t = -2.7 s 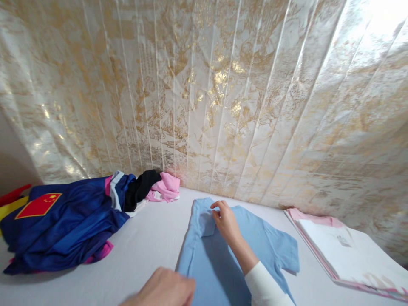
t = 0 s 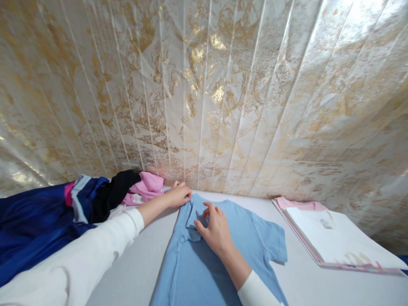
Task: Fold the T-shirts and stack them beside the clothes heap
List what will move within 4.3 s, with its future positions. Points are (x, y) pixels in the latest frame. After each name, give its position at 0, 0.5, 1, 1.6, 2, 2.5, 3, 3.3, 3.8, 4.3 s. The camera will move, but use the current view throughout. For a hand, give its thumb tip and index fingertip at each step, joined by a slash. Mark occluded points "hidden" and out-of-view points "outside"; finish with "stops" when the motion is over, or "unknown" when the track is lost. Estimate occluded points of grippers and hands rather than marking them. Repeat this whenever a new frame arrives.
light blue T-shirt: (218, 259) (218, 259) (221, 263) (219, 266) (224, 297) outside (222, 298) (223, 291) (217, 278) (214, 271)
left hand: (188, 199)/(189, 200) (183, 215)/(194, 209) (179, 284)/(189, 257) (167, 283)/(189, 257) outside outside outside outside outside/(180, 300) outside/(177, 294)
right hand: (197, 222)/(201, 207) (203, 215)/(205, 205) (195, 223)/(198, 205) (208, 224)/(203, 210) outside outside outside (171, 259)/(172, 232) (180, 220)/(177, 208) (176, 213)/(180, 199)

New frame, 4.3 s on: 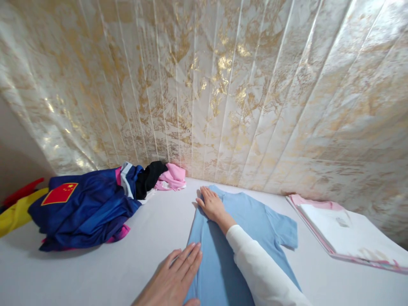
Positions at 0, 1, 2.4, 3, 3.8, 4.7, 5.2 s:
light blue T-shirt: (232, 247) (233, 241) (232, 240) (230, 238) (230, 242) (241, 260) (243, 265)
left hand: (191, 301)/(203, 258) (194, 258)/(203, 232) (207, 218)/(219, 218) (213, 224)/(215, 223) (203, 220)/(207, 220) (188, 301)/(201, 265) (187, 297)/(202, 267)
right hand: (197, 200)/(200, 188) (221, 205)/(220, 192) (233, 210)/(226, 204) (233, 209)/(225, 203) (219, 223)/(210, 226) (212, 263)/(196, 252) outside

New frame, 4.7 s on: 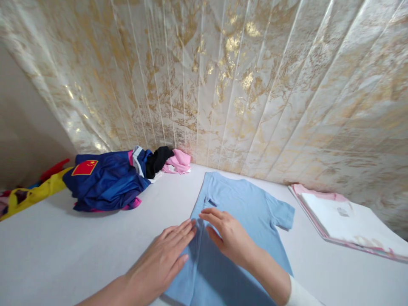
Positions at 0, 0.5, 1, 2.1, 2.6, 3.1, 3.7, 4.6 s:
light blue T-shirt: (235, 229) (236, 234) (237, 232) (237, 225) (220, 219) (217, 218) (219, 214) (220, 216)
left hand: (188, 255)/(200, 231) (187, 253)/(200, 233) (189, 261)/(202, 234) (270, 195)/(268, 191) (250, 189)/(249, 186) (240, 189)/(244, 189) (220, 181)/(228, 177) (213, 185)/(220, 185)
right hand: (209, 230)/(196, 220) (198, 301)/(181, 284) unknown

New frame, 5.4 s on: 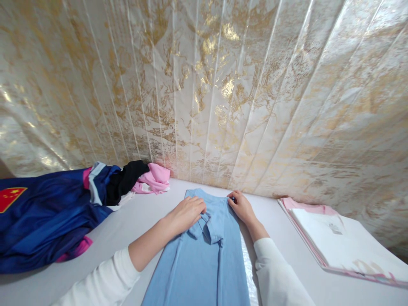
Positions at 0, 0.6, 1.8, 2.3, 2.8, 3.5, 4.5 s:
left hand: (201, 216)/(204, 215) (196, 214)/(203, 218) (225, 254)/(230, 236) (227, 261)/(230, 233) (227, 262)/(230, 229) (228, 261)/(228, 227) (200, 207)/(201, 203)
right hand: (229, 200)/(227, 200) (230, 200)/(226, 199) (240, 198)/(234, 196) (236, 197)/(232, 197) (240, 200)/(234, 197) (239, 196)/(235, 197) (234, 196)/(230, 196)

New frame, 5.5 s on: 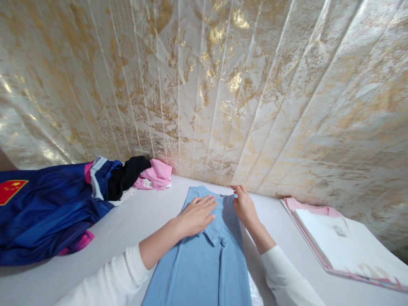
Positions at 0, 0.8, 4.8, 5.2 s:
left hand: (216, 217)/(220, 205) (207, 203)/(207, 194) (233, 204)/(233, 199) (227, 212)/(229, 204)
right hand: (238, 200)/(229, 188) (219, 214)/(226, 201) unknown

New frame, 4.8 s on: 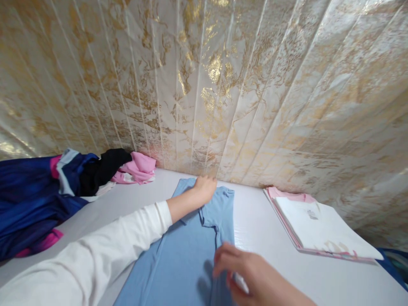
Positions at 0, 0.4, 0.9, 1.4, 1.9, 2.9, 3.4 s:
light blue T-shirt: (191, 240) (192, 235) (193, 236) (190, 252) (183, 251) stops
left hand: (216, 196)/(216, 190) (210, 203)/(212, 196) (205, 206)/(215, 202) (188, 258)/(199, 232) (171, 257)/(175, 227) outside outside

